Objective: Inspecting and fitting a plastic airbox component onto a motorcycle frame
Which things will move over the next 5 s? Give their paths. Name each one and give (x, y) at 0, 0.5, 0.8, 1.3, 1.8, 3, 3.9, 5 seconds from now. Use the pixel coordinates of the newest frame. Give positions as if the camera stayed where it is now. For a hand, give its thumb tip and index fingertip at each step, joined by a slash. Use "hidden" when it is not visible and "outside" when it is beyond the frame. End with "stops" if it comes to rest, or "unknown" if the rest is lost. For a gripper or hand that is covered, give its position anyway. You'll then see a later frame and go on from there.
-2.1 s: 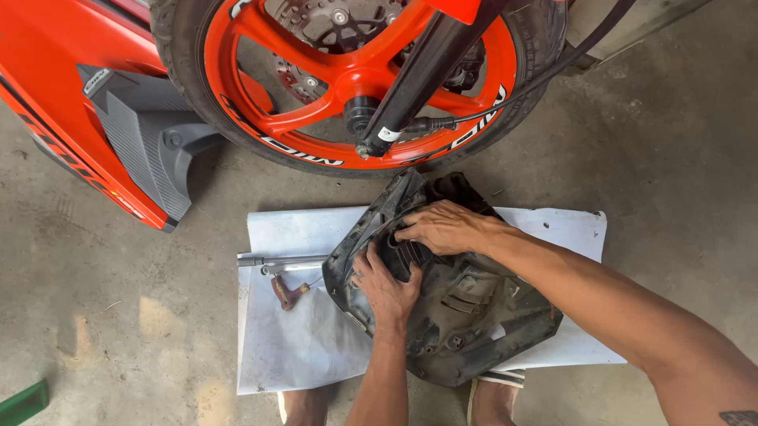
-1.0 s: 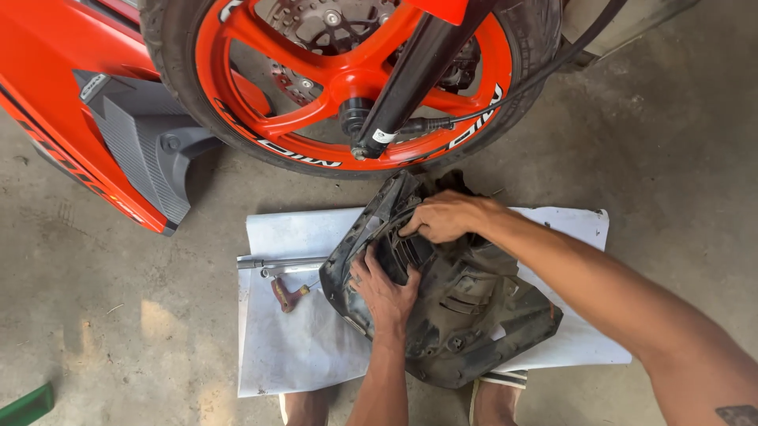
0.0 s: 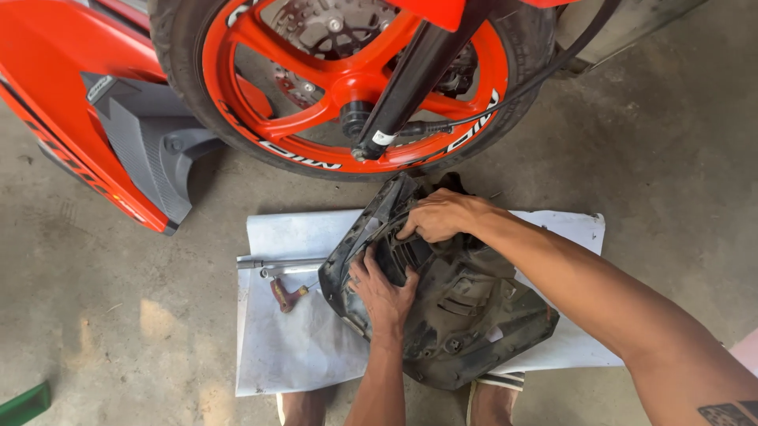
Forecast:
black cleaning rag: (450, 192) (453, 203) (465, 219) (460, 242) (471, 265) (467, 290) (460, 316) (455, 293)
left hand: (412, 272)/(376, 245) (410, 271)/(376, 245) (415, 275)/(387, 249) (405, 279)/(390, 248) (402, 289)/(397, 250) (384, 306)/(382, 259) (384, 309)/(383, 257) (380, 304)/(377, 259)
right hand: (413, 231)/(428, 242) (401, 247)/(393, 244) (424, 249)/(403, 244) (413, 263)/(399, 247) (417, 267)/(406, 250) (407, 287)/(395, 262) (396, 293)/(396, 263) (384, 250)/(395, 229)

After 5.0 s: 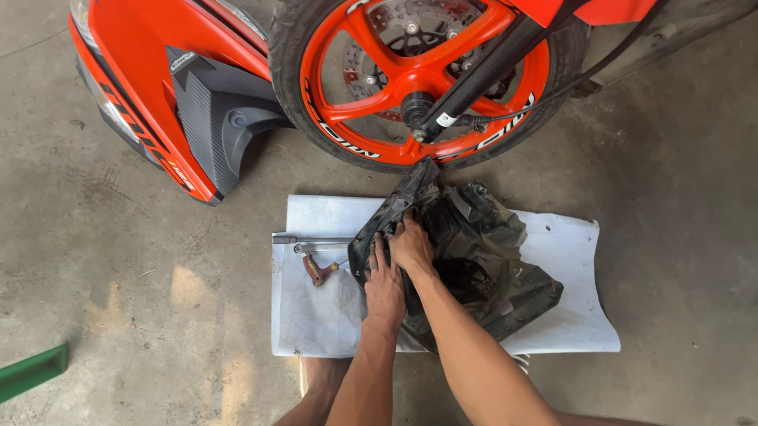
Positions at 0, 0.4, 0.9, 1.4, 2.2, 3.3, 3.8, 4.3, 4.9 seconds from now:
black cleaning rag: (458, 272) (461, 274) (466, 240) (459, 235) (460, 217) (462, 221) (470, 210) (479, 208) (448, 230)
left hand: (390, 279)/(390, 237) (398, 284)/(390, 240) (395, 282)/(393, 238) (418, 303)/(388, 239) (417, 301)/(387, 239) (418, 302)/(387, 239) (415, 304)/(386, 239) (420, 306)/(387, 241) (459, 263)/(442, 222)
right hand: (397, 230)/(407, 213) (391, 242)/(400, 233) (425, 224)/(428, 229) (405, 233)/(399, 229) (410, 226)/(417, 233) (417, 211)/(413, 211) (403, 215)/(416, 230) (431, 203)/(425, 201) (485, 247)/(478, 218)

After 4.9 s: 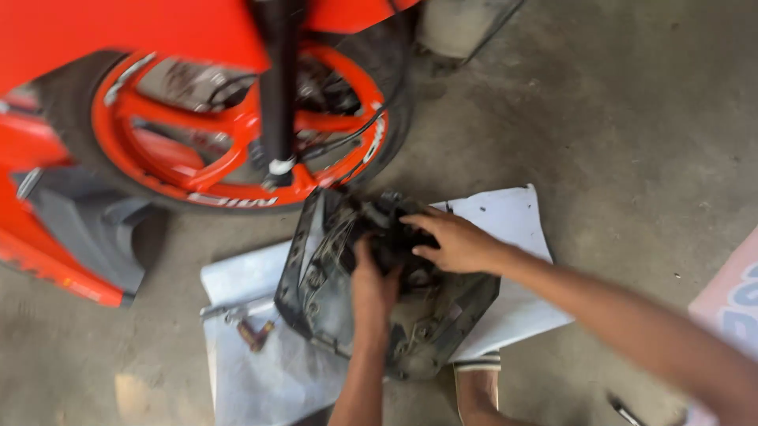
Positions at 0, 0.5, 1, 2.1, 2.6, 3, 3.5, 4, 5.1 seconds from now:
dusty black plastic motorcycle panel: (385, 290) (379, 270) (372, 263) (372, 263) (372, 261) (368, 264) (372, 258) stops
black cleaning rag: (383, 240) (372, 208) (383, 198) (413, 188) (411, 164) (399, 186) (382, 192) (367, 197) (360, 197)
left hand: (402, 269)/(374, 235) (397, 241)/(395, 207) (420, 233)/(411, 204) (425, 197)/(430, 193) (425, 178)/(414, 178) (420, 195)/(412, 177) (414, 190)/(394, 172) (394, 202)/(386, 194) (391, 198)/(393, 192)
right hand: (414, 250)/(404, 220) (450, 253)/(463, 232) (421, 225)/(437, 200) (419, 230)/(434, 212) (422, 227)/(435, 210) (413, 234)/(431, 207) (400, 220)/(420, 203) stops

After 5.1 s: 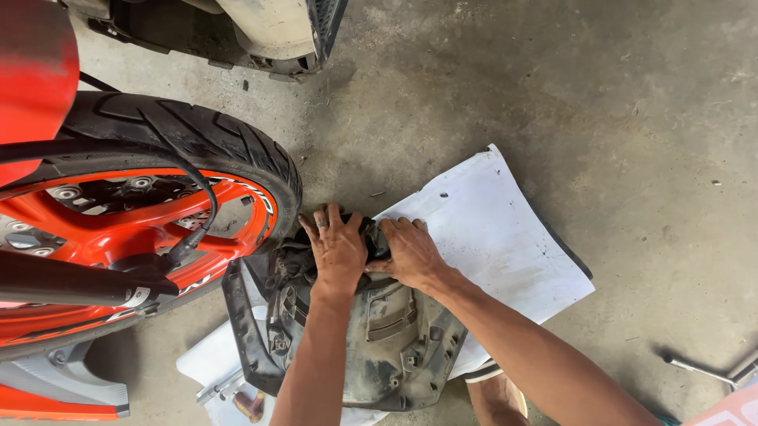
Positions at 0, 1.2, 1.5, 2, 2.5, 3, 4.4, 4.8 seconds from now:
left hand: (358, 230)/(358, 222) (379, 236)/(375, 227) (375, 232)/(372, 224) (317, 246)/(302, 240) (372, 254)/(362, 233) (349, 230)/(347, 223) (367, 240)/(373, 226) (361, 235)/(375, 228)
right hand: (366, 270)/(382, 233) (374, 267)/(385, 232) (378, 262)/(387, 235) (367, 265)/(387, 226) (383, 258)/(388, 220) stops

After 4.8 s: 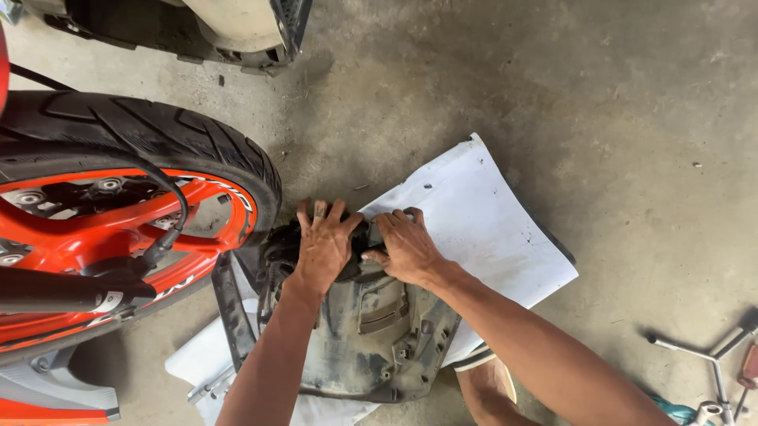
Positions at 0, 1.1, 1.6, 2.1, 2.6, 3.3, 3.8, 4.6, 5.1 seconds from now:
black cleaning rag: (310, 246) (321, 244) (328, 244) (321, 251) (321, 251) (296, 236) (330, 248) (315, 260) (306, 252)
left hand: (348, 231)/(362, 223) (335, 226)/(333, 222) (347, 224)/(356, 212) (356, 223)/(359, 201) (345, 226)/(355, 213) (314, 263)/(305, 259) (334, 241)/(323, 233) (328, 253)/(323, 239) (328, 248)/(317, 232)

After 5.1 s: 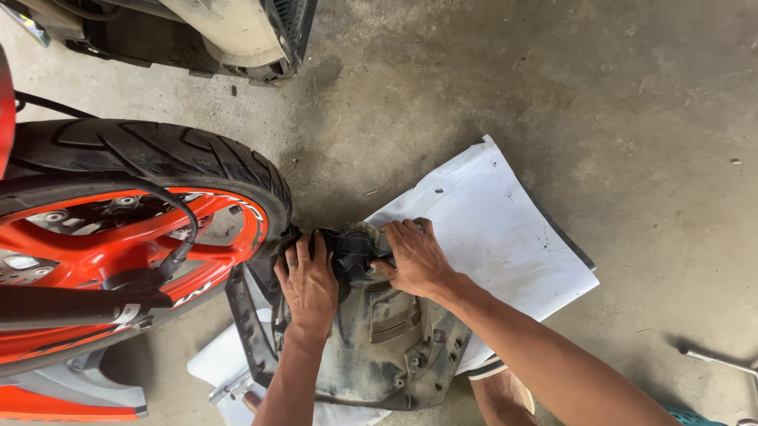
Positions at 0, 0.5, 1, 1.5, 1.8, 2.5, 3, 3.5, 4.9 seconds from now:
dusty black plastic motorcycle panel: (349, 323) (349, 325) (347, 323) (350, 325) (348, 326) (354, 330) (347, 343) (358, 318) (354, 316)
black cleaning rag: (310, 254) (314, 257) (304, 254) (327, 253) (309, 269) (341, 251) (402, 221) (425, 228) (410, 240)
left hand: (331, 250)/(321, 234) (340, 258)/(328, 247) (335, 253)/(328, 238) (356, 249)/(351, 235) (317, 258)/(303, 249) (359, 250)/(352, 233) (383, 222)/(368, 201) (398, 305)/(363, 255) (402, 292)/(341, 249)
right hand: (376, 262)/(381, 231) (376, 261)/(382, 232) (374, 259)/(382, 229) (374, 263)/(382, 233) (373, 263)/(382, 233) (384, 265)/(387, 237) (397, 238)/(397, 183) (394, 254)/(373, 258) (377, 262)/(372, 255)

